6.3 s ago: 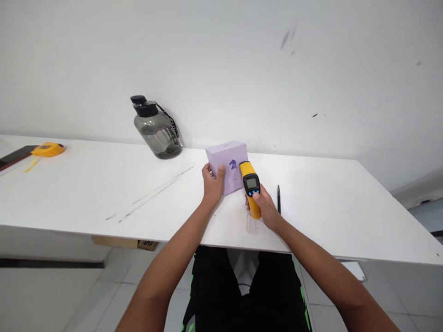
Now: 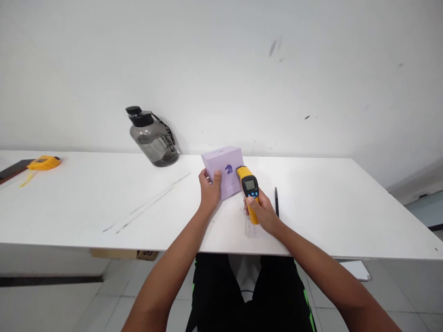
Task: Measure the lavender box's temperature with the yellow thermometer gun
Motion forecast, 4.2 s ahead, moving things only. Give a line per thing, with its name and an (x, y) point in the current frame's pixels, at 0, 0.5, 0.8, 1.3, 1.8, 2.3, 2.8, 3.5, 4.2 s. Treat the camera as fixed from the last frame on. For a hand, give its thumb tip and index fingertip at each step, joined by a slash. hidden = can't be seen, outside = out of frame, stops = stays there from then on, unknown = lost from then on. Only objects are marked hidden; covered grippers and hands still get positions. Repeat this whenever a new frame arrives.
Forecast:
right hand: (247, 196)/(245, 196) (245, 198)/(243, 192) (245, 197)/(243, 189) (250, 193)/(245, 192) (249, 194)/(245, 196) (257, 187)/(248, 194) (260, 186)/(251, 194) (254, 189)/(249, 193) (255, 189)/(249, 191)

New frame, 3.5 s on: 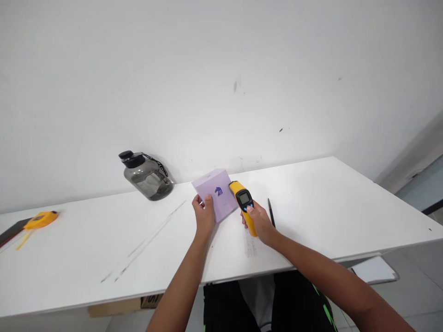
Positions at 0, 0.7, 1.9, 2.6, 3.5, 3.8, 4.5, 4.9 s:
left hand: (207, 194)/(202, 195) (207, 194)/(202, 195) (207, 194)/(202, 195) (207, 194)/(202, 195) (207, 194)/(202, 195) (207, 193)/(202, 195) (207, 193)/(202, 195) (217, 197)/(204, 193)
right hand: (245, 206)/(243, 210) (246, 206)/(242, 209) (248, 204)/(245, 201) (252, 201)/(246, 204) (254, 198)/(246, 204) (247, 203)/(246, 209) stops

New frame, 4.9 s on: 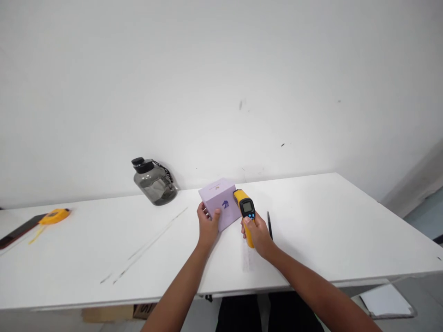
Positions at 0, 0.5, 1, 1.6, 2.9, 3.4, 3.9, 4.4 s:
yellow thermometer gun: (246, 209) (240, 206) (229, 220) (233, 219) (241, 218) stops
left hand: (217, 206)/(205, 201) (223, 209)/(208, 201) (227, 210)/(213, 200) stops
right hand: (242, 216)/(242, 220) (239, 221)/(237, 208) (231, 239)/(229, 226) (234, 231)/(232, 226) (233, 235)/(238, 230) stops

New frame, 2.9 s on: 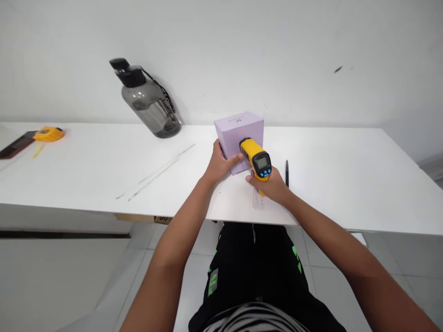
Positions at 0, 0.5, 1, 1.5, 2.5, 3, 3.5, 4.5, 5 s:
yellow thermometer gun: (258, 161) (256, 161) (256, 161) (256, 161) (256, 161) (257, 161) (257, 161) (250, 177) (258, 184)
right hand: (247, 177)/(252, 173) (247, 176)/(250, 172) (247, 176)/(251, 174) (247, 177)/(251, 174) (247, 177)/(253, 175) (247, 177)/(253, 176) (247, 177)/(253, 176) (252, 189)/(249, 177) (252, 192)/(257, 178)

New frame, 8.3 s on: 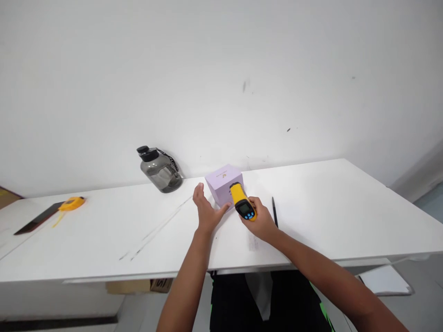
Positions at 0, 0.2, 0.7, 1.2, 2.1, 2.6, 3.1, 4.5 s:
left hand: (230, 202)/(201, 183) (234, 206)/(210, 186) (243, 214)/(236, 196) (239, 214)/(239, 199) (242, 214)/(244, 201) (241, 212)/(243, 199) (240, 210)/(242, 198) (238, 209)/(241, 198)

